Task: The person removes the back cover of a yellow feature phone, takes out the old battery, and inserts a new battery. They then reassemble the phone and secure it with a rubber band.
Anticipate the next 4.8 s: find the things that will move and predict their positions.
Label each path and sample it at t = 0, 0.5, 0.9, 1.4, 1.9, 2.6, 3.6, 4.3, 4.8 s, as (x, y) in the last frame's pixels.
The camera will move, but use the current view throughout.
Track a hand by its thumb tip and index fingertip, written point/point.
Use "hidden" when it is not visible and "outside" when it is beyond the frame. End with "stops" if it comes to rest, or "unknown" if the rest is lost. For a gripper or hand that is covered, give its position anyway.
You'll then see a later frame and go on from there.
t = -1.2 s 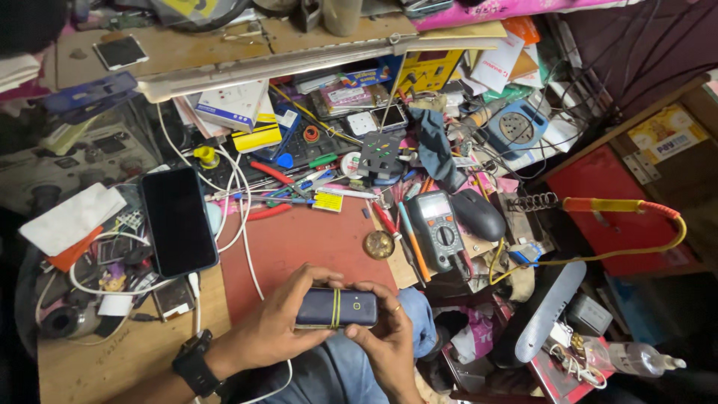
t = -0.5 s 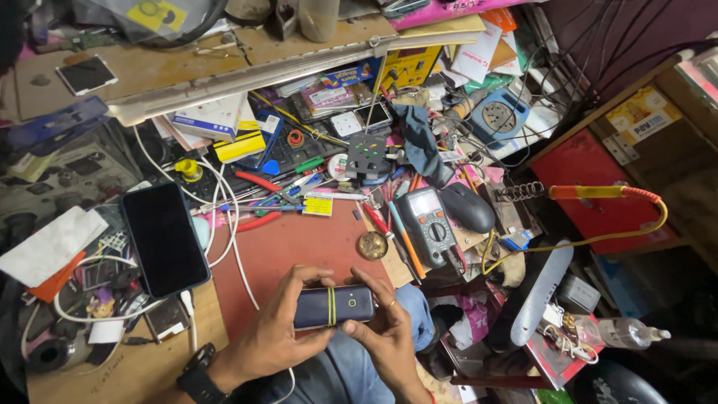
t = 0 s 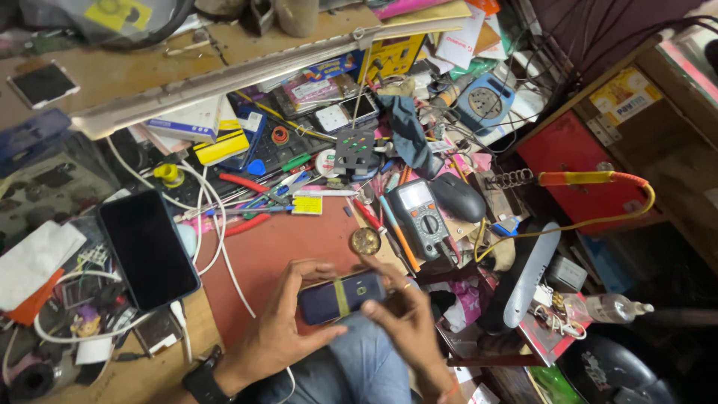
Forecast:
dark feature phone with yellow rubber band: (341, 296) (406, 119) (378, 125) (378, 125) (378, 125) hidden hidden hidden hidden
blue-grey cloth: (407, 135) (407, 135) (405, 122) (494, 105) (464, 153) (349, 116) stops
black smartphone: (148, 249) (148, 249) (148, 249) (148, 249) (148, 249) (148, 249) (148, 249) (161, 234) (286, 266)
white charging cable: (234, 281) (234, 281) (234, 281) (234, 281) (234, 281) (234, 281) (234, 281) (234, 281) (239, 243)
left hand: (339, 327)/(323, 266) (327, 304)/(311, 260) (322, 299)/(307, 257) (320, 299)/(306, 255) (321, 296)/(308, 252) (322, 296)/(311, 253) (249, 260)/(252, 247) (209, 233)/(104, 196) (311, 297)/(245, 228)
right hand: (365, 303)/(372, 259) (422, 122)/(430, 98) (406, 120)/(414, 102) (504, 118)/(508, 106) (478, 151)/(479, 136) (378, 172)/(379, 147) (457, 190)/(454, 173) (438, 312)/(446, 283) (387, 318)/(370, 285)

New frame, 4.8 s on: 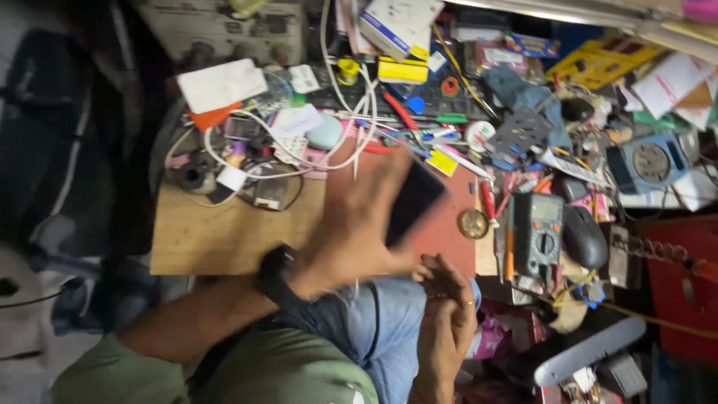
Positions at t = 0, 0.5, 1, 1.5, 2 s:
black smartphone: (411, 202) (457, 297) (481, 300) (483, 306) (473, 308)
white paper sheet: (221, 85) (221, 85) (192, 83) (281, 66) (247, 74)
white charging cable: (358, 163) (365, 220) (365, 237) stops
left hand: (407, 241)/(395, 149) (425, 287)/(418, 210) (277, 97)/(283, 64) (269, 71)/(276, 56) (225, 83)/(231, 73)
right hand: (454, 300)/(448, 264) (491, 318)/(468, 277) (519, 325)/(494, 276) (520, 330)/(494, 282) (510, 333)/(479, 283)

